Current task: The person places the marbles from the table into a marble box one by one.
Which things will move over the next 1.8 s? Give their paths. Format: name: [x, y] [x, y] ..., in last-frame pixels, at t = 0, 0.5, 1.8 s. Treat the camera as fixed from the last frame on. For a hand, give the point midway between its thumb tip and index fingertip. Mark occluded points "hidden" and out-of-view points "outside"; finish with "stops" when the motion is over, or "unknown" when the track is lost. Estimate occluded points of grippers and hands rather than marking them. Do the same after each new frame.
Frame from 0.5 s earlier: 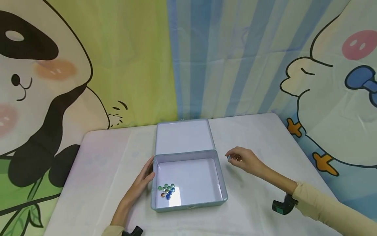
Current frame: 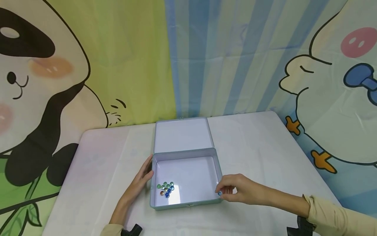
blue glass marble: [220, 193] [207, 182] [173, 170]
right hand: [218, 197] [203, 186] [169, 171]

